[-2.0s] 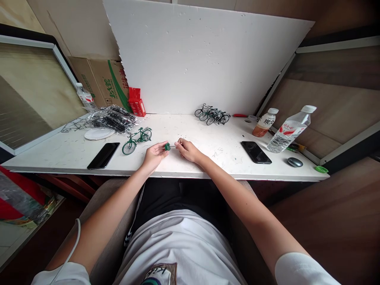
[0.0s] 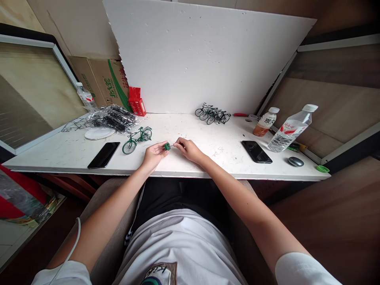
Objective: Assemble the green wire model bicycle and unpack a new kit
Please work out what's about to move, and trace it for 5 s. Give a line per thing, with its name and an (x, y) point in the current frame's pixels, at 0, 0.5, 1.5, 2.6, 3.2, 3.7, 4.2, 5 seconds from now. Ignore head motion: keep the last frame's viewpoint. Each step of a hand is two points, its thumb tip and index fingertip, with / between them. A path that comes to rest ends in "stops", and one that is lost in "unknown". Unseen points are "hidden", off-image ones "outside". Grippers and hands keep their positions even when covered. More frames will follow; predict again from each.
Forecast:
left hand: (172, 152)/(168, 142) (173, 153)/(168, 142) (172, 154)/(168, 143) (169, 146)/(167, 140) stops

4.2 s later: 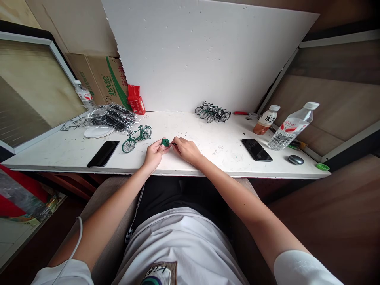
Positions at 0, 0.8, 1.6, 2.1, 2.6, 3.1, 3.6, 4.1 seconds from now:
left hand: (168, 143)/(167, 137) (167, 143)/(166, 139) (166, 143)/(165, 136) (167, 143)/(165, 136) (169, 144)/(167, 136) (169, 145)/(163, 137) (171, 150)/(165, 139) (174, 151)/(169, 138)
right hand: (171, 145)/(173, 145) (171, 147)/(173, 148) (170, 141)/(167, 151) (171, 147)/(172, 149) (170, 139)/(170, 151) (178, 140)/(178, 146) (171, 143)/(172, 145) (170, 144)/(172, 145)

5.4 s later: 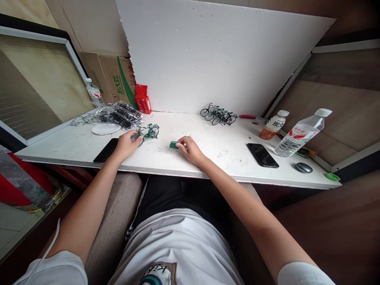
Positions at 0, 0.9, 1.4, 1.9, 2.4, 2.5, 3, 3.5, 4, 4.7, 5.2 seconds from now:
small green model bicycle bag: (174, 145) (177, 143) (177, 143) (176, 144) (176, 146) (176, 146) (175, 144) (177, 144) (197, 136) (184, 132) (180, 138)
green model bicycle: (145, 134) (169, 144) (170, 144) (170, 145) (171, 146) (171, 146) (171, 145) (174, 144) (195, 138) (176, 135) (173, 140)
left hand: (142, 137)/(141, 135) (167, 145)/(167, 143) (169, 146)/(167, 141) (171, 147)/(169, 144) (171, 147)/(169, 144) (171, 147)/(169, 144) (170, 147)/(167, 143) (173, 147)/(170, 143) (170, 147)/(169, 145) (183, 157)/(184, 149) (182, 155)/(183, 154)
right hand: (176, 143)/(178, 146) (176, 143)/(176, 140) (176, 142)/(175, 139) (175, 144)/(172, 142) (175, 142)/(172, 142) (175, 143)/(172, 143) (179, 142)/(177, 136) (182, 137)/(181, 138) (204, 129)/(200, 130) (188, 129)/(188, 128) (184, 132)/(184, 133)

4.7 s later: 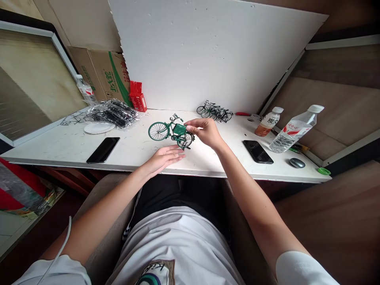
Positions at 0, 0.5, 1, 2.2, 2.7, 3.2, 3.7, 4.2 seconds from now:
small green model bicycle bag: (179, 130) (176, 136) (173, 136) (232, 119) stops
green model bicycle: (172, 133) (168, 138) (166, 139) (229, 121) stops
left hand: (179, 155)/(181, 147) (178, 153)/(179, 152) (181, 154)/(180, 153) (181, 156)/(184, 155) (182, 155)/(184, 155) (181, 155)/(183, 155) (181, 155)/(183, 154) (171, 148)/(168, 149)
right hand: (184, 127)/(184, 126) (180, 130)/(180, 130) (178, 131)/(178, 131) (236, 115)/(235, 116) (236, 114)/(234, 114) (235, 112)/(235, 114) (236, 115)/(235, 114) (237, 107)/(236, 106)

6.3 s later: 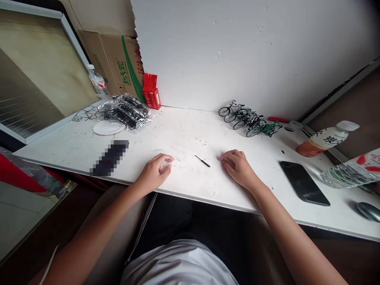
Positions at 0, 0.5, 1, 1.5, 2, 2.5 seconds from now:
left hand: (170, 166)/(173, 162) (166, 168)/(175, 163) (108, 154)/(102, 141) (102, 148)/(108, 143) (111, 150)/(113, 140) (113, 151)/(112, 142)

